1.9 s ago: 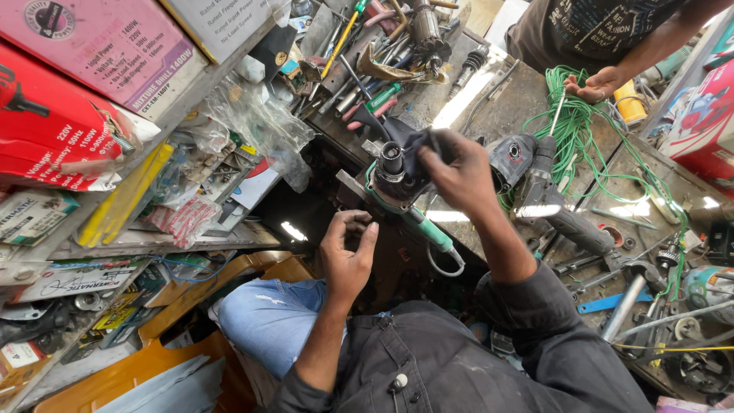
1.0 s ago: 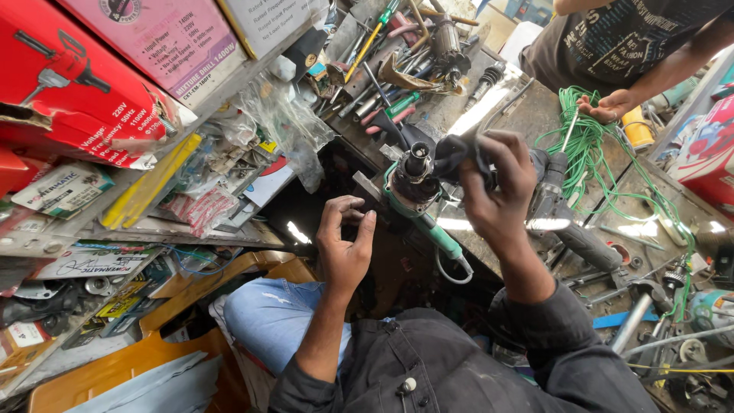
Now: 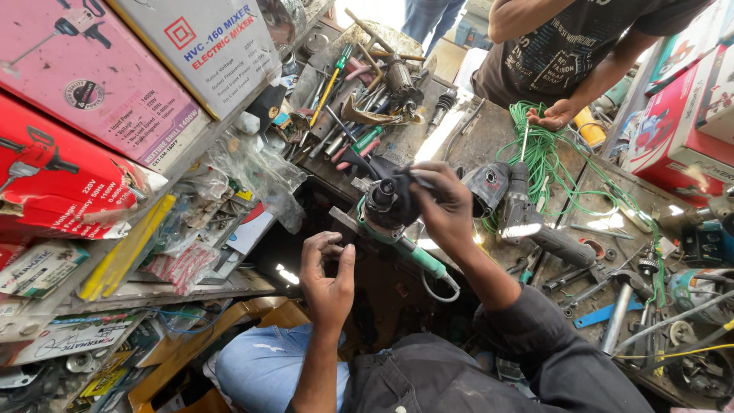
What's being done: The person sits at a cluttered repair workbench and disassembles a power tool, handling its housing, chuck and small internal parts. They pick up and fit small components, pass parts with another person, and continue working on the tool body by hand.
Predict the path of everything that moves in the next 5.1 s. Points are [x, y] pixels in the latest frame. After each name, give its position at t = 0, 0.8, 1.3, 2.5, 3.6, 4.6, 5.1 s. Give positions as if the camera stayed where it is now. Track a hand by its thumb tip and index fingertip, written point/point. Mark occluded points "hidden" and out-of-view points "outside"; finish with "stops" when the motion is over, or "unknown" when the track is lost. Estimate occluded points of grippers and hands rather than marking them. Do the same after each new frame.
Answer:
dark blue rag: [406, 197] [469, 233] [470, 232] [449, 235] stops
folded banknote: hidden hidden hidden [492, 63] [459, 247] [351, 264] [322, 219]
left hand: [350, 247]/[340, 236] [458, 236]/[463, 223] [463, 239]/[454, 242] [464, 259]/[457, 237] [430, 253]/[439, 240] [300, 251]/[300, 251] [270, 242]/[269, 241]
right hand: [413, 188]/[410, 176] [476, 241]/[479, 230] [488, 248]/[495, 233] [510, 67]/[506, 75] [471, 259]/[470, 247] [357, 267]/[355, 269] [324, 225]/[326, 229]

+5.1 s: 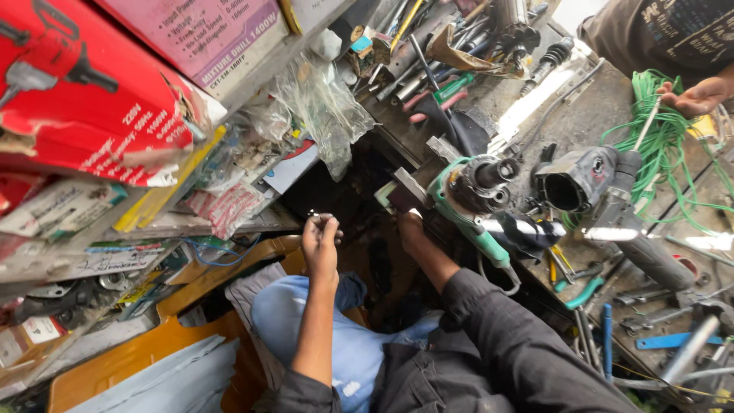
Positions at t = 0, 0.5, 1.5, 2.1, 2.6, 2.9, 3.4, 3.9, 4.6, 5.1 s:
dark blue rag: [528, 235] [528, 235] [528, 235] [559, 286] [628, 304] [625, 301] [675, 303] [658, 301] outside outside
dark grey cloth: [471, 131] [471, 131] [471, 131] [471, 131] [471, 131] [471, 131] [471, 131] [471, 131] [471, 131] [519, 157]
left hand: [334, 219]/[332, 218] [328, 227]/[323, 222] [519, 328]/[510, 312] [611, 341]/[619, 314] [647, 334]/[645, 324] [616, 315]/[628, 307] [618, 292]/[626, 267] [565, 287]/[580, 259] [558, 308]/[584, 277] [608, 345]/[613, 313]
right hand: [390, 202]/[390, 207] [378, 153]/[379, 155] [580, 344]/[574, 325] [632, 329]/[631, 318] [701, 341]/[707, 339] [659, 319]/[668, 308] [655, 316]/[664, 304] [624, 300]/[632, 297] [549, 211]/[557, 193] [644, 172]/[616, 164]

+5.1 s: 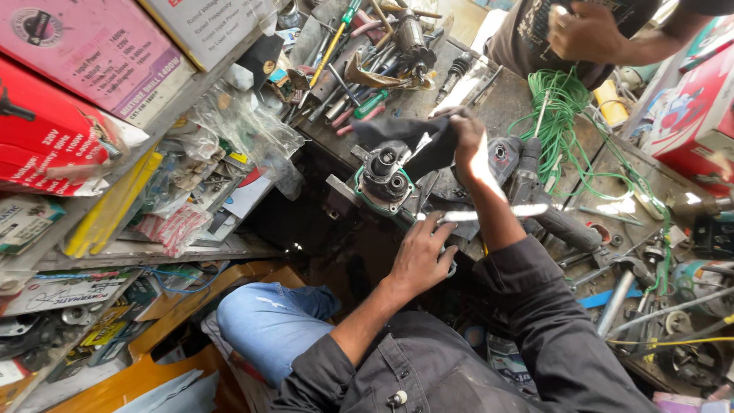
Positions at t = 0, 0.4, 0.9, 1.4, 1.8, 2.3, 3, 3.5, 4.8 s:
dark grey cloth: [420, 138] [499, 180] [509, 197] [479, 213] [490, 227] [482, 217] [500, 227] [467, 194] [506, 226]
left hand: [454, 250]/[453, 224] [501, 236]/[484, 191] [498, 194]/[499, 191] [464, 190]/[478, 201] [469, 186]/[485, 205] [440, 163]/[463, 195] [474, 176]/[476, 212] [513, 212]/[508, 205] [483, 197]/[475, 194]
right hand: [454, 116]/[438, 114] [567, 167]/[546, 162] [543, 238]/[499, 200] [499, 257]/[488, 214] [443, 254]/[448, 245] [485, 249]/[468, 227] [435, 235]/[431, 206] [530, 211]/[474, 194] [510, 231]/[462, 206]

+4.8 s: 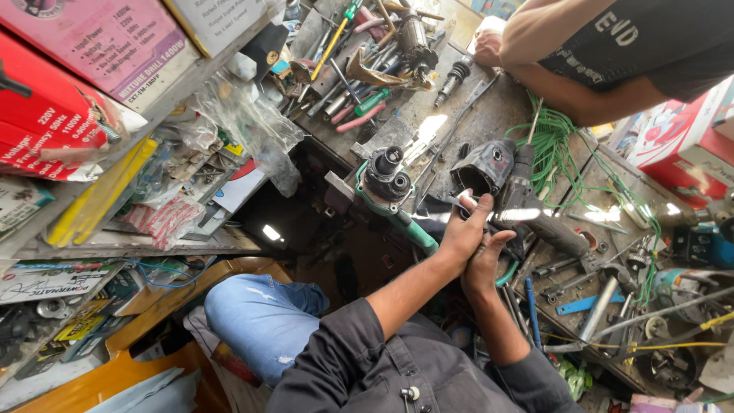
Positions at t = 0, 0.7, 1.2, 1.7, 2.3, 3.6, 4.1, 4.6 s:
dark grey cloth: [502, 229] [483, 223] [505, 213] [498, 214] [482, 221] [480, 211] stops
left hand: [485, 201]/[475, 197] [481, 203]/[470, 213] [516, 234]/[507, 193] [504, 221]/[497, 205] [483, 222]/[481, 214] [416, 159]/[395, 132] [417, 145]/[400, 128] [418, 137]/[400, 126]
right hand: [512, 235]/[464, 208] [534, 225]/[463, 208] [524, 212]/[476, 194] [503, 211]/[479, 207] [513, 206]/[482, 207] [477, 210]/[505, 191] [480, 207]/[501, 192] [485, 201]/[501, 189]

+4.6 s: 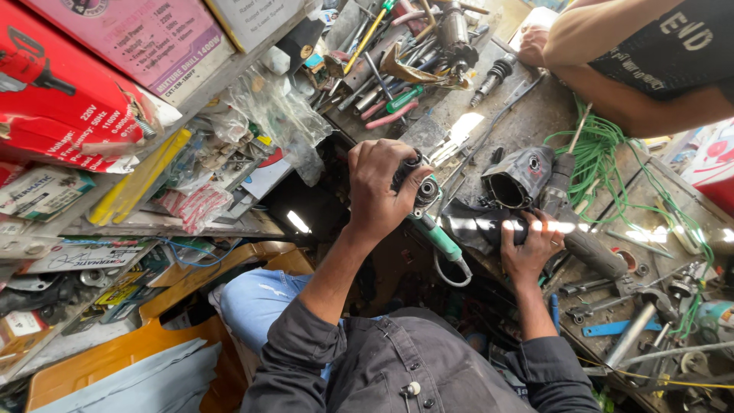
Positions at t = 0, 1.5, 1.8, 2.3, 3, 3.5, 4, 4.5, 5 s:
left hand: [431, 169]/[414, 155] [435, 164]/[428, 150] [435, 168]/[424, 158] [432, 168]/[426, 147] [438, 173]/[436, 163] [435, 179]/[429, 174] [433, 179]/[423, 167] [434, 180]/[428, 158] [437, 183]/[429, 156]

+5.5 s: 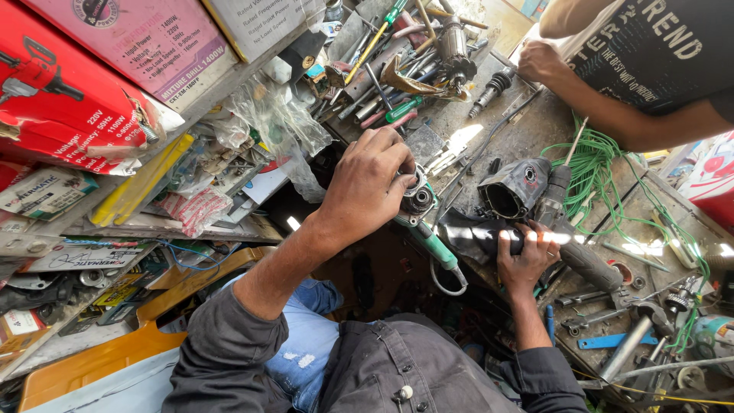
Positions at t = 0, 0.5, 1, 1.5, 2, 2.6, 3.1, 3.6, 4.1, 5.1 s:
small wire retaining ring: hidden [417, 187] [415, 206] [434, 258] [379, 244] [345, 195] [347, 151] hidden hidden hidden
left hand: [412, 182]/[407, 169] [412, 193]/[413, 184] [404, 209]/[412, 200] [434, 263]/[434, 261] [384, 249]/[379, 248] [345, 196]/[339, 196] [358, 154]/[356, 155] [360, 135]/[355, 135] [361, 150]/[355, 148] [350, 157]/[345, 155]
right hand: [502, 234]/[519, 225] [501, 236]/[519, 227] [511, 238]/[531, 227] [435, 272]/[439, 259] [470, 184]/[471, 177] [517, 220]/[531, 211] [516, 223]/[526, 217] [511, 215]/[518, 210] [509, 221]/[516, 215] [496, 227]/[504, 222]

